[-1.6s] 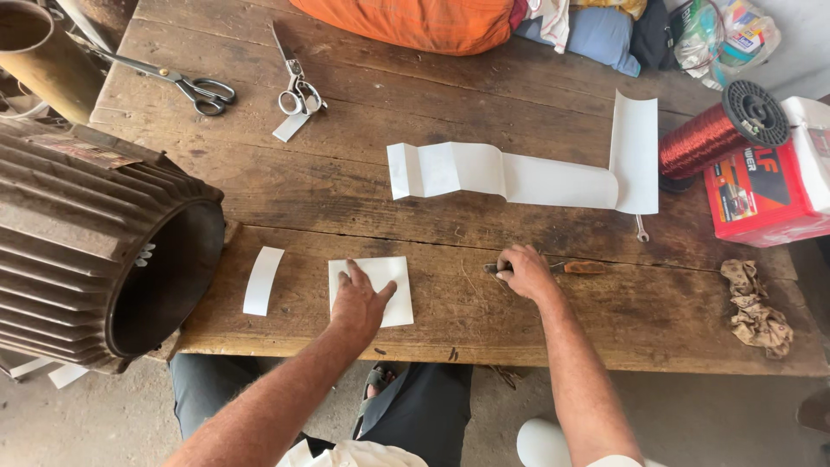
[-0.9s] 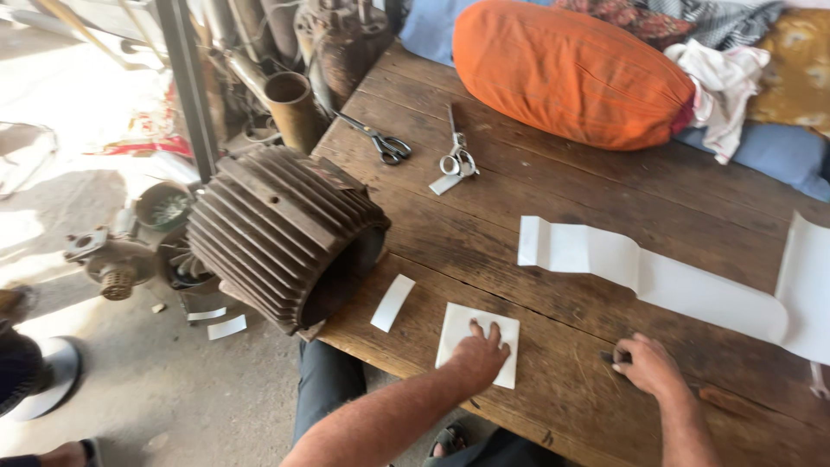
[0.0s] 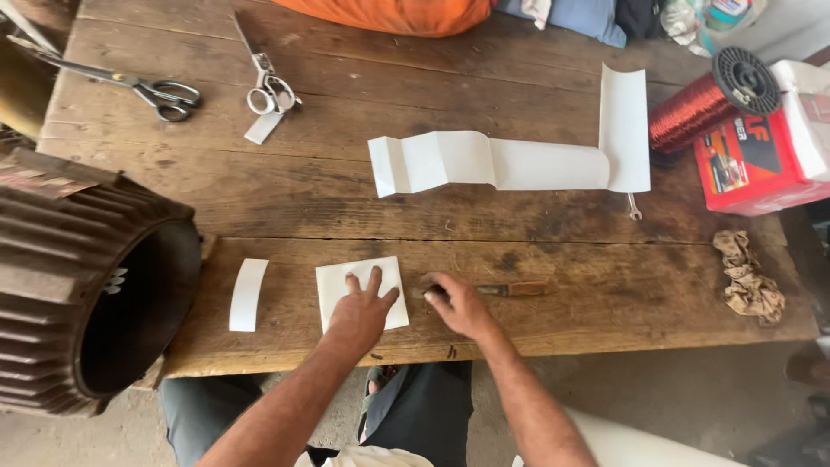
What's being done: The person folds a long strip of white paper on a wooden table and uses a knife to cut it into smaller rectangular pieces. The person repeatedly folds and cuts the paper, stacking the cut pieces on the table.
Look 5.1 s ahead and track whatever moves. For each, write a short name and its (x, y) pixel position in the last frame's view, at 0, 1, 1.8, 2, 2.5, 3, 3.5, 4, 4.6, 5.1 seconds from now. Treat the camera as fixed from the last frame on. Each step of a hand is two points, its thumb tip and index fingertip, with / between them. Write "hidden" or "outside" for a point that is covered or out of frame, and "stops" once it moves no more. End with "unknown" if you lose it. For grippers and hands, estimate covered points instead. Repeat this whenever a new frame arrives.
knife with wooden handle: (484, 289) (469, 243) (483, 297) (488, 268) stops
folded white paper: (362, 294) (365, 290) (366, 290) (372, 288) (361, 287) (362, 274) (346, 273) (369, 285) (375, 318) (359, 314)
small white paper strip: (248, 294) (248, 294) (248, 294) (248, 294) (248, 294) (248, 294) (281, 255) (282, 273) stops
left hand: (371, 314)/(395, 287) (369, 313)/(383, 287) (366, 312)/(379, 283) (374, 314)/(377, 285) (281, 338)/(271, 315) (280, 308)/(236, 267) (311, 277)/(269, 248) (352, 306)/(356, 294) (348, 351)/(351, 333) (325, 337)/(303, 313)
right hand: (427, 296)/(428, 280) (406, 243)/(404, 237) (430, 328)/(423, 324) (442, 284)/(441, 263) (400, 321)/(416, 290) (380, 310)/(380, 294) (406, 291)/(413, 270) (411, 294)/(412, 283) (399, 336)/(397, 324) (389, 329)/(386, 317)

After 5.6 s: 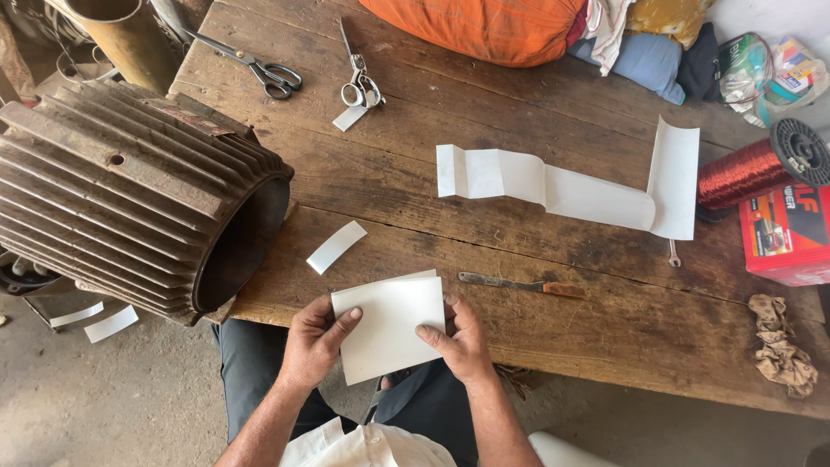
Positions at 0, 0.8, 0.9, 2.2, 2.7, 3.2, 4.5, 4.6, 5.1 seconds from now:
knife with wooden handle: (521, 285) (521, 285) (521, 285) (505, 368) (487, 369) (486, 367) (439, 393) (492, 365) (541, 279)
folded white paper: (389, 326) (405, 305) (418, 298) (419, 305) (402, 296) stops
left hand: (356, 313)/(361, 306) (381, 328)/(368, 281) (406, 339)/(411, 305) (424, 300)/(414, 277) (409, 322)/(429, 308) (408, 327)/(431, 307) (411, 324)/(429, 303) (411, 314)/(422, 292) (382, 286)/(373, 252)
right hand: (420, 328)/(427, 299) (423, 290)/(427, 278) (422, 282)/(424, 265) (507, 375)/(515, 377) (485, 378)/(499, 386) (480, 375)/(494, 380) (460, 401)/(468, 400) (493, 372)/(495, 376) (405, 345)/(438, 310)

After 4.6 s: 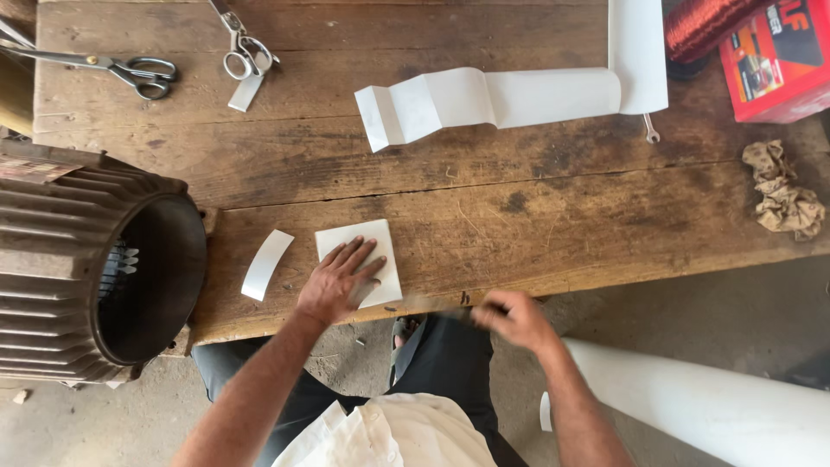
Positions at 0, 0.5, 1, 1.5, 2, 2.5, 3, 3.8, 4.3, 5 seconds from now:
knife with wooden handle: (464, 313) (497, 206) stops
folded white paper: (358, 266) (351, 274) (377, 243) (381, 243) (377, 245) (378, 247) (385, 242) (406, 258) (392, 265) (380, 251)
small white paper strip: (266, 265) (266, 265) (256, 233) (222, 223) stops
left hand: (377, 283)/(383, 258) (332, 267)/(310, 235) (268, 246)/(253, 238) (259, 261)/(223, 243) (278, 256)/(231, 236) (319, 221)/(258, 194) (340, 254)/(309, 207) (372, 259)/(372, 212) (392, 306)/(367, 259) (378, 297)/(374, 273)
right hand: (474, 315)/(479, 318) (373, 318)/(397, 274) (414, 264)/(404, 251) (414, 268)/(406, 254) (410, 272)/(404, 258) (411, 276)/(403, 261) (428, 248)/(418, 238) (440, 245)/(434, 240) (438, 234)/(444, 220) (381, 248)/(379, 235)

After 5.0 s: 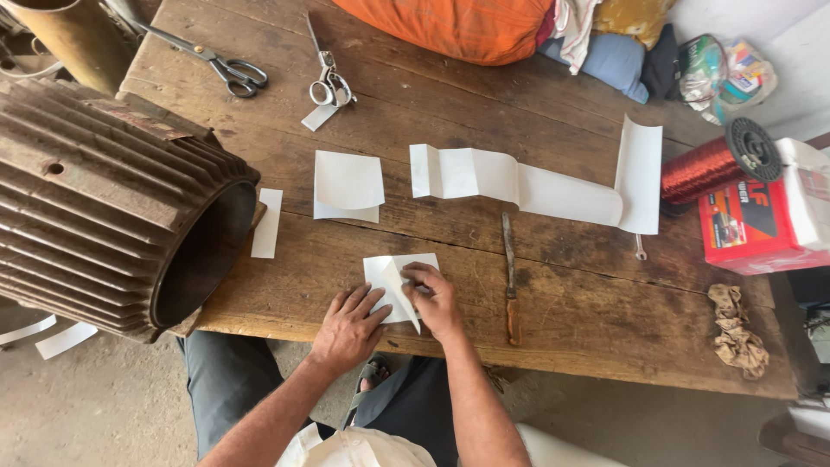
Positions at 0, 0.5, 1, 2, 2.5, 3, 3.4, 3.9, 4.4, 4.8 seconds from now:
left hand: (385, 331)/(388, 307) (381, 315)/(376, 283) (382, 316)/(374, 283) (382, 319)/(374, 284) (381, 318)/(374, 282) (382, 316)/(373, 281) (379, 316)/(381, 284) (378, 318)/(382, 281) (381, 320)/(391, 288) (379, 313)/(392, 280)
right hand: (402, 286)/(403, 273) (389, 285)/(396, 272) (395, 278)/(400, 266) (394, 279)/(398, 266) (394, 278)/(398, 265) (395, 278)/(398, 265) (393, 277)/(397, 264) (392, 279)/(395, 270) (444, 317)/(455, 325) (494, 252)/(504, 242)

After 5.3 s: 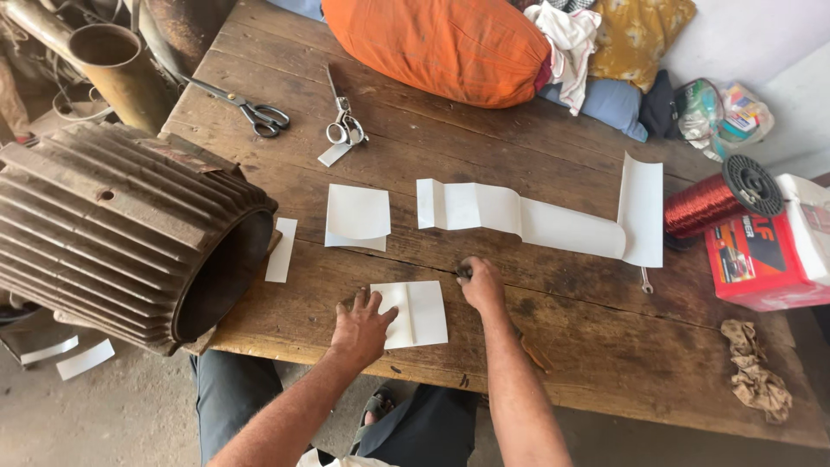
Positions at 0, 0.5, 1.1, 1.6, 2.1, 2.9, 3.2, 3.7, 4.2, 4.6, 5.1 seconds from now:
knife with wooden handle: (504, 319) (477, 310) (468, 302) (467, 291) (477, 342) (510, 309) stops
folded white paper: (409, 315) (409, 312) (406, 314) (404, 318) (409, 318) (413, 343) (396, 316) (386, 316) stops
left hand: (378, 342)/(394, 305) (391, 342)/(396, 304) (391, 342)/(394, 312) (391, 343)/(393, 313) (390, 346)/(393, 316) (375, 339)/(377, 328) (377, 304)/(374, 283) (381, 313)/(383, 295) (373, 322)/(368, 296) (379, 339)/(373, 310) (378, 340)/(374, 311)
right hand: (457, 276)/(462, 264) (433, 297)/(433, 290) (415, 319)/(408, 311) (412, 293)/(408, 287) (422, 364)/(415, 361) (456, 332)/(439, 322) (418, 319)/(417, 308) (400, 303)/(407, 285) (385, 310)/(401, 295) (396, 304)/(396, 293) (396, 304)/(399, 290)

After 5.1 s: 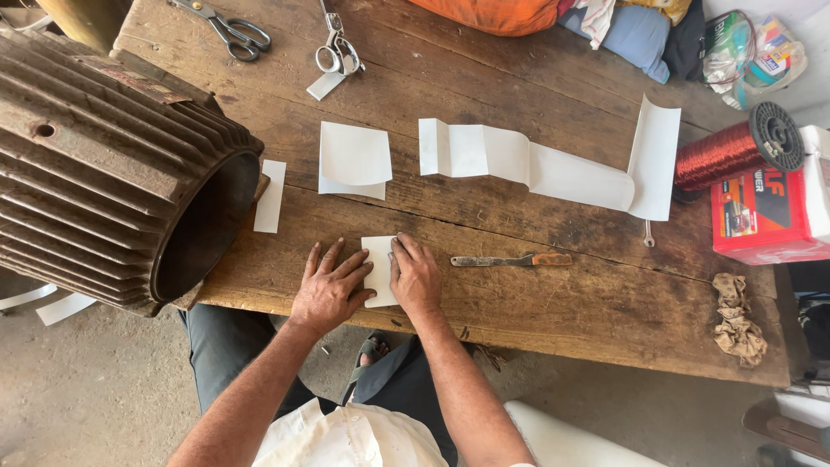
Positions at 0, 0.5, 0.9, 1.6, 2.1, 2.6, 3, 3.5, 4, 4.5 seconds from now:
knife with wooden handle: (511, 261) (511, 261) (511, 261) (511, 261) (511, 261) (511, 261) (510, 266) (510, 262) (506, 273) (466, 288)
right hand: (392, 256)/(396, 242) (391, 257)/(394, 243) (390, 257)/(393, 245) (390, 257)/(393, 245) (389, 258)/(393, 245) (394, 321)/(398, 312) (460, 276)/(463, 261) (457, 272)/(460, 260) (457, 269)/(460, 258) (406, 287)/(409, 275)

